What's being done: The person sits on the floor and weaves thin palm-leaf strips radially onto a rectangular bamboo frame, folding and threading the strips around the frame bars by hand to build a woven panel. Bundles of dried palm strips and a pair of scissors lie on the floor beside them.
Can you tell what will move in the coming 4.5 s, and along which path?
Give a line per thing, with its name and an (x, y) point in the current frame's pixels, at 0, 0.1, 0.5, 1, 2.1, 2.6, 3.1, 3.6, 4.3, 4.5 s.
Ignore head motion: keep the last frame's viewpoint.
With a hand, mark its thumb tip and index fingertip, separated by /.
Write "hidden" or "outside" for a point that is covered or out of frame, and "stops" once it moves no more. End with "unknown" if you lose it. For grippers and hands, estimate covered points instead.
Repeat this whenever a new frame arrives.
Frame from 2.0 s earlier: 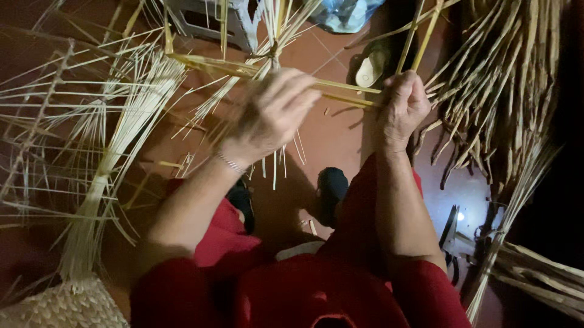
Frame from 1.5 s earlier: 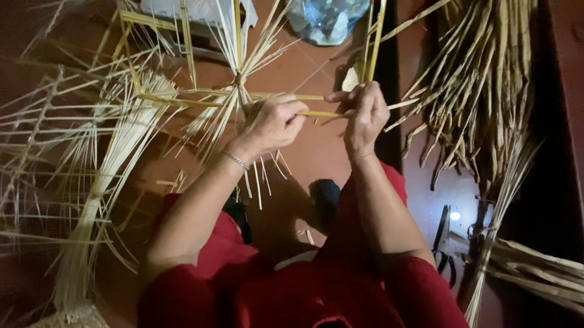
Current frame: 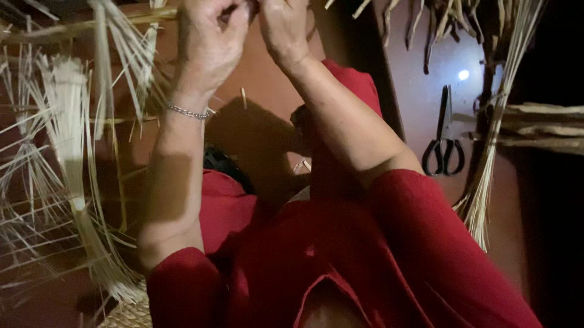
bamboo frame with radial strips: (119, 23) (117, 14) outside outside outside outside outside outside outside outside
left hand: (244, 3)/(249, 15) outside/(250, 7) outside outside outside/(163, 5) (140, 15)/(130, 23) (95, 15)/(89, 21) outside outside outside

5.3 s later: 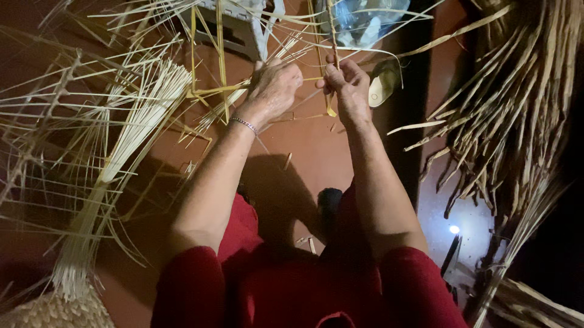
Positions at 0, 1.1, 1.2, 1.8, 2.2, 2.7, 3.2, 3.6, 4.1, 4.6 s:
bamboo frame with radial strips: (269, 38) (270, 51) (270, 53) (272, 50) (274, 51) (273, 48) (277, 42) (273, 37) (277, 37) (281, 36)
left hand: (298, 79)/(297, 85) (266, 76)/(262, 75) (267, 84)/(265, 83) (278, 78)/(271, 82) (276, 81)/(271, 82) (268, 70)/(271, 66) (278, 72)/(273, 62) (284, 54)/(282, 52) (286, 47)/(287, 56) (284, 45)/(288, 44)
right hand: (330, 66)/(327, 60) (333, 66)/(330, 61) (333, 65)/(331, 60) (341, 60)/(337, 59) (341, 59)/(336, 57) (346, 56)/(343, 62) (352, 54)/(343, 53) (347, 57)/(339, 54) (348, 56)/(339, 54) (354, 54)/(346, 50)

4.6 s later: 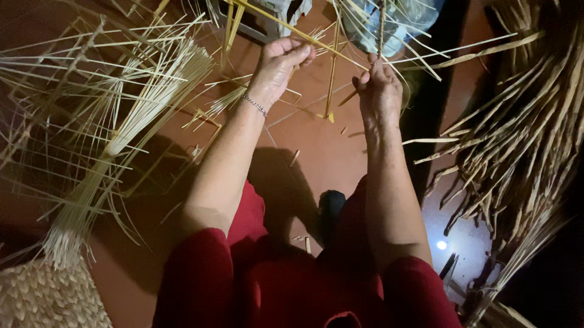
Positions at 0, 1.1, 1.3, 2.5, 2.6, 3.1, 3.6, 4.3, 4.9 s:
bamboo frame with radial strips: (308, 32) (309, 32) (310, 33) (304, 40) (305, 43) (311, 40) (313, 35) (330, 12) outside
left hand: (313, 41)/(316, 40) (310, 63)/(302, 66) (307, 66)/(298, 72) (296, 66)/(296, 71) (303, 71)/(301, 77) (309, 84)/(304, 85) (285, 43)/(275, 32) (257, 9)/(267, 35) (276, 35)/(279, 55)
right hand: (379, 60)/(371, 55) (386, 57)/(375, 53) (384, 58)/(376, 54) (379, 58)/(372, 50) (381, 59)/(373, 50) (377, 54)/(371, 56) (378, 51)/(377, 66) (401, 54)/(396, 59) (448, 65)/(430, 82)

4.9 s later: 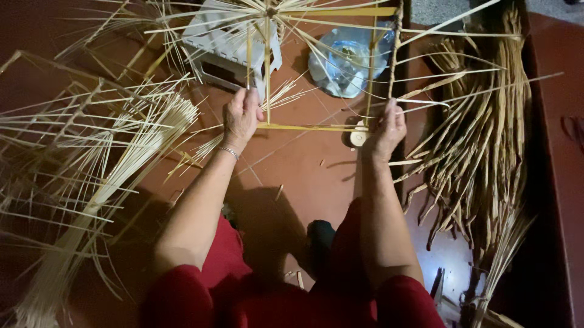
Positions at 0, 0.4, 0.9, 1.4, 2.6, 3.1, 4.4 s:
bamboo frame with radial strips: (319, 50) (326, 65) (318, 96) (321, 119) (322, 140) stops
left hand: (255, 85)/(259, 101) (238, 91)/(242, 94) (256, 94)/(236, 74) (267, 116)/(269, 119) (274, 96)/(277, 98) (277, 95)/(280, 100) (278, 115)/(278, 118)
right hand: (395, 100)/(384, 113) (419, 107)/(410, 120) (425, 113)/(420, 128) (431, 123)/(427, 137) (443, 129)/(439, 144) (444, 134)/(441, 148) (440, 132)/(435, 140)

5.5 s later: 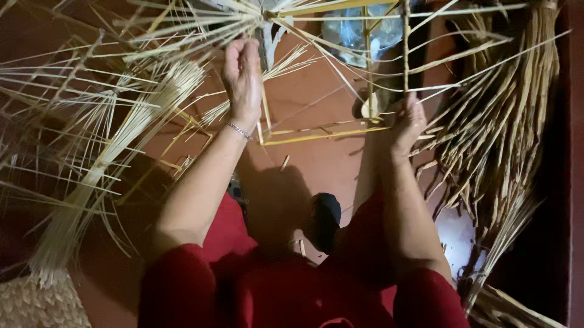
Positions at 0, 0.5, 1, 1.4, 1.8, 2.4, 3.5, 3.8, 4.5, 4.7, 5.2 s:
bamboo frame with radial strips: (324, 55) (286, 62) (289, 104) (294, 122) (295, 131) (284, 138) (282, 145) stops
left hand: (250, 44)/(255, 46) (242, 40)/(245, 43) (269, 87)/(268, 93) (284, 111)/(283, 114) (287, 120)/(288, 121) (275, 121)/(268, 112) (269, 123)/(262, 117) stops
right hand: (417, 94)/(404, 107) (329, 129)/(318, 132) (297, 193)/(297, 196) (307, 118)/(306, 107) (297, 127)/(303, 127) (317, 158)/(314, 156) (315, 172)/(308, 167) (314, 170)/(309, 167) (313, 168)/(309, 165) (312, 166)/(307, 163) (304, 164)/(304, 165)

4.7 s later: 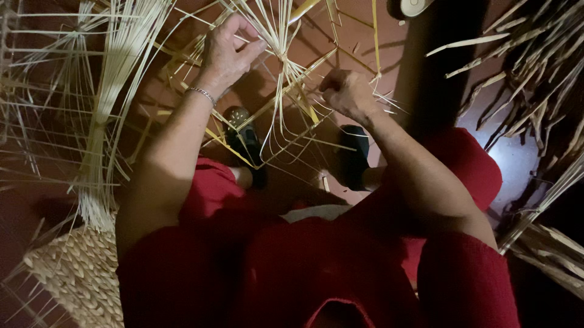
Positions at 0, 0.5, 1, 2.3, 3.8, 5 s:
bamboo frame with radial strips: (285, 69) (285, 68) (285, 68) (283, 64) (283, 55) (291, 64)
left hand: (262, 43)/(252, 35) (263, 45)/(254, 35) (263, 44)/(253, 32) (262, 37)/(255, 29) (270, 73)/(267, 72) (223, 4)/(233, 5)
right hand: (327, 91)/(321, 88) (315, 91)/(316, 91) (324, 91)/(320, 89) (300, 81)/(298, 80) (283, 80)/(277, 71) (383, 29)/(384, 29)

